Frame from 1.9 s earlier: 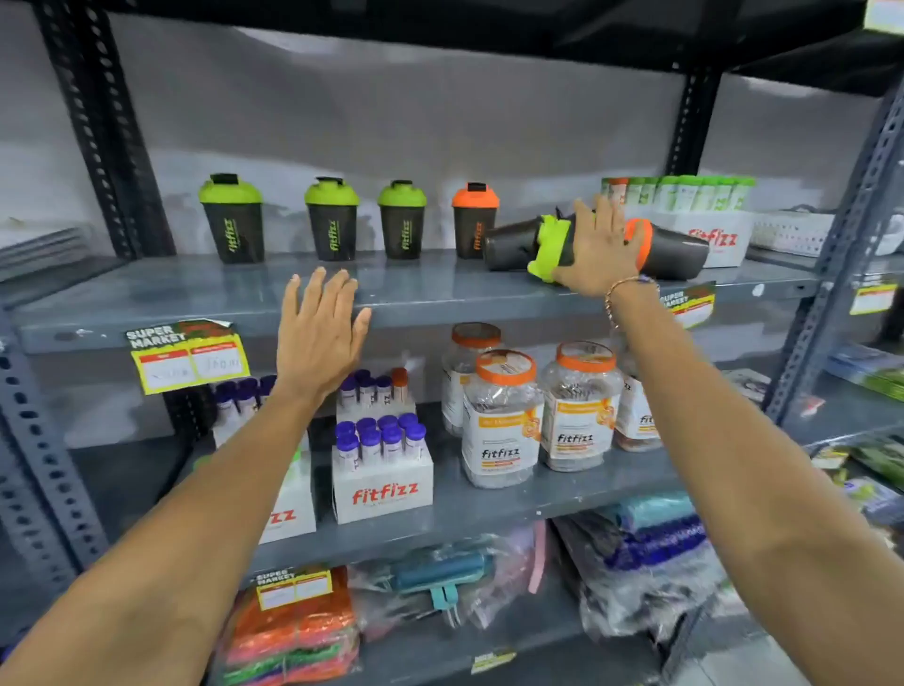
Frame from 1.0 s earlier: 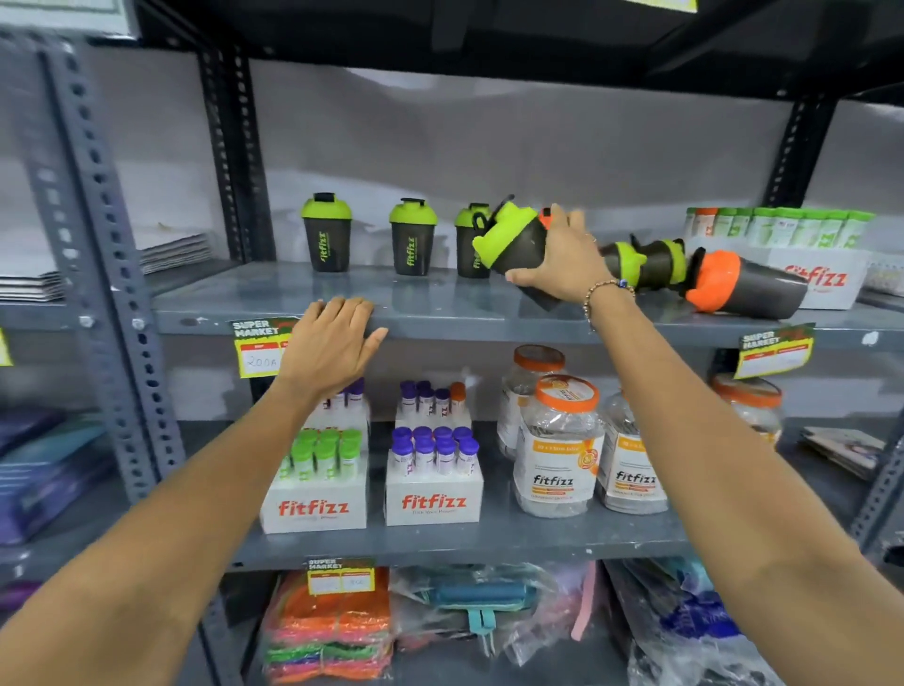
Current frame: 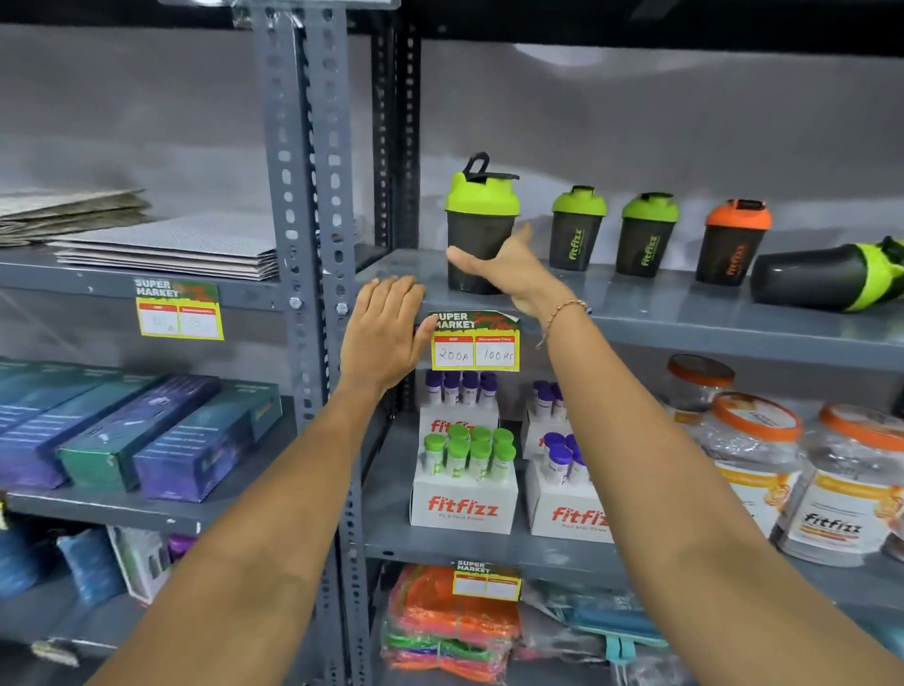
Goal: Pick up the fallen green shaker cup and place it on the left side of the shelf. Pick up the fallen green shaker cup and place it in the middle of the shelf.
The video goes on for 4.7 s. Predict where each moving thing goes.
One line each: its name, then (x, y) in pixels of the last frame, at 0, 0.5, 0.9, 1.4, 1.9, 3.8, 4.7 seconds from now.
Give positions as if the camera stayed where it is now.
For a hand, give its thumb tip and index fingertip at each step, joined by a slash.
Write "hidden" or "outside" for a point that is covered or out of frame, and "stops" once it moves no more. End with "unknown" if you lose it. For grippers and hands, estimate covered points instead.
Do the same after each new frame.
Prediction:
green-lidded black shaker cup with loop: (480, 231) (472, 229) (468, 229) (465, 229) (461, 229) (454, 228) (454, 228)
green-lidded black shaker cup: (823, 277) (823, 277) (823, 277) (823, 277) (823, 277) hidden (728, 247)
left hand: (430, 310)/(411, 291) (429, 310)/(412, 291) (426, 310)/(413, 290) (426, 310)/(412, 289) (426, 310)/(412, 289) (633, 323)/(610, 310) (635, 325)/(607, 307)
right hand: (448, 265)/(514, 237) (451, 289)/(494, 245) (448, 280)/(511, 226) (431, 279)/(498, 230) (439, 283)/(506, 227) unknown

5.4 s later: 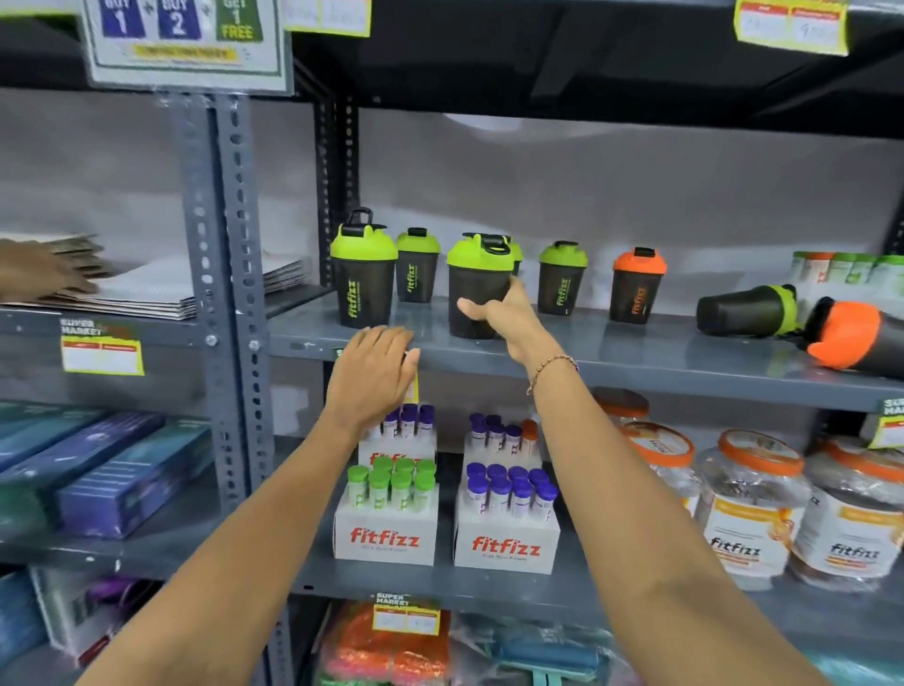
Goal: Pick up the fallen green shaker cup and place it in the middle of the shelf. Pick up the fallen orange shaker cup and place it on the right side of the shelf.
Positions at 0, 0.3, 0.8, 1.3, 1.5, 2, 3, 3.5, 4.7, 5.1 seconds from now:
green-lidded black shaker cup: (480, 284) (454, 282) (453, 281) (449, 281) (451, 280) (447, 282) (444, 281) (452, 282) stops
orange-lidded black shaker cup: (862, 338) (862, 338) (862, 338) (862, 338) (862, 338) (862, 338) (862, 338) (862, 338) (654, 298) (622, 295)
left hand: (410, 348)/(399, 342) (388, 351)/(381, 334) (390, 355)/(384, 334) (389, 355)/(385, 336) (387, 355)/(385, 335) (388, 355)/(384, 335) (396, 356)/(391, 339) (555, 369)/(537, 356) (594, 366)/(560, 356) (589, 367)/(560, 354)
right hand: (454, 307)/(494, 283) (437, 306)/(482, 287) (434, 323)/(486, 290) (429, 321)/(488, 286) (432, 320)/(493, 284) (434, 328)/(471, 299) (448, 309)/(496, 291) (624, 330)/(627, 321) (673, 296)/(711, 285) (630, 334)/(662, 306)

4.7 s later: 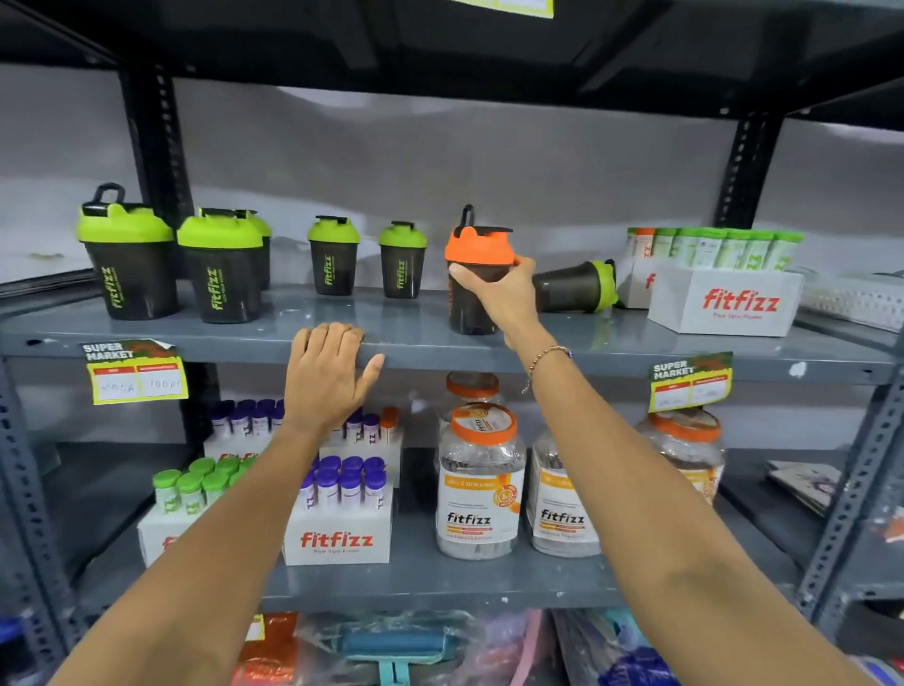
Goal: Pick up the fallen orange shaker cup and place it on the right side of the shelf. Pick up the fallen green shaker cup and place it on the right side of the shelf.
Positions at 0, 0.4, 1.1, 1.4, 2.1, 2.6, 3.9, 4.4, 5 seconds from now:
orange-lidded black shaker cup: (479, 277) (456, 275) (452, 276) (451, 277) (444, 277) stops
right hand: (454, 272)/(505, 261) (434, 314)/(478, 284) (424, 319)/(467, 290) (432, 322)/(451, 301) (421, 318)/(462, 292) (433, 331)/(464, 294) unknown

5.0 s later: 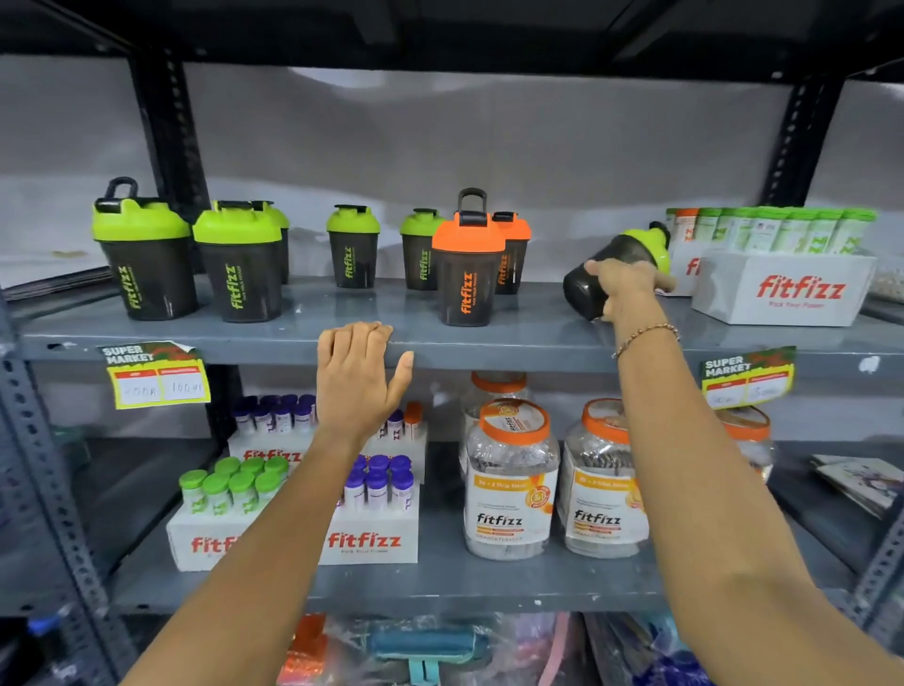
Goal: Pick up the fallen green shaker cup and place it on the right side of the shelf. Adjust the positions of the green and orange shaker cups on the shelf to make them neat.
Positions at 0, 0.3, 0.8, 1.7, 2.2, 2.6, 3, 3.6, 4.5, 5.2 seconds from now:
orange-lidded black shaker cup: (468, 269) (468, 269) (468, 269) (468, 269) (468, 269) (468, 269) (468, 269) (468, 269) (495, 268) (510, 268)
green-lidded black shaker cup with loop: (619, 269) (572, 265) (351, 262) (355, 265) (349, 263) (350, 264) (347, 264) (341, 262) (398, 263) (422, 265)
left hand: (404, 349)/(380, 334) (382, 345)/(366, 335) (291, 347)/(283, 333) (296, 348)/(285, 331) (292, 347)/(284, 332) (293, 347)/(285, 331) (296, 350)/(287, 332) (338, 309)/(301, 267) (405, 313)/(384, 285) (424, 314)/(403, 279)
right hand: (583, 258)/(646, 288) (501, 279)/(613, 290) (322, 301)/(424, 251) (341, 305)/(413, 264) (323, 311)/(414, 266) (341, 319)/(424, 267) (340, 322)/(418, 264) (424, 273)/(449, 253) (494, 322)/(503, 289) (504, 320)/(518, 285)

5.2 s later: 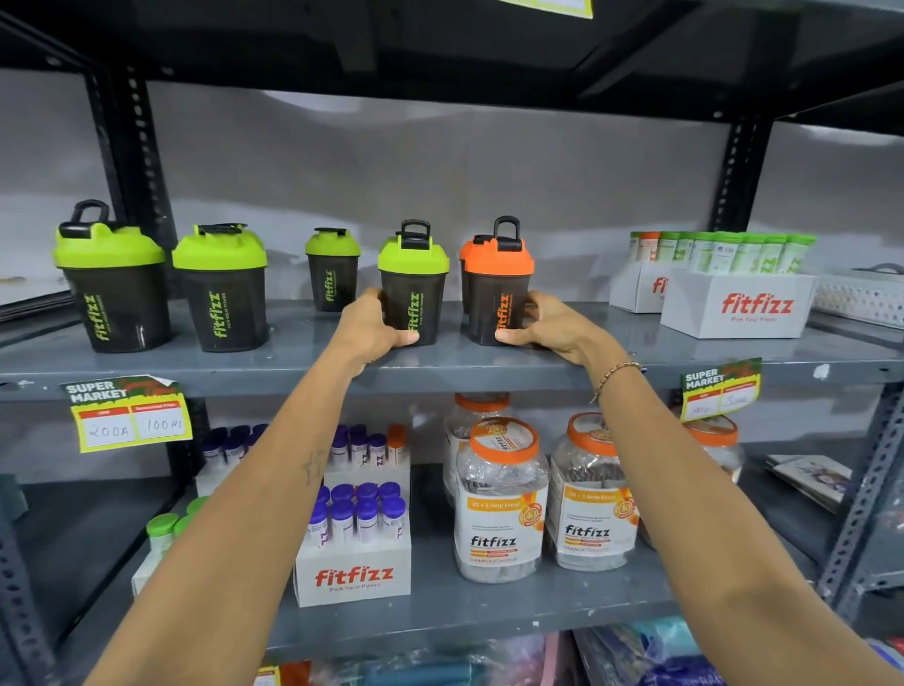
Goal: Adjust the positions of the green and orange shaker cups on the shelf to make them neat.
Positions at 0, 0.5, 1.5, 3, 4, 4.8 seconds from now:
green-lidded black shaker cup with loop: (116, 286) (116, 286) (116, 286) (199, 285) stops
green-lidded black shaker cup: (223, 287) (223, 287) (223, 287) (292, 287) stops
left hand: (416, 337)/(392, 302) (416, 337)/(391, 303) (407, 341)/(385, 312) (185, 344)/(165, 294) stops
right hand: (495, 340)/(504, 306) (494, 340)/(502, 309) (522, 327)/(535, 310) (287, 349)/(328, 304) (278, 338)/(331, 297) (279, 337)/(330, 306)

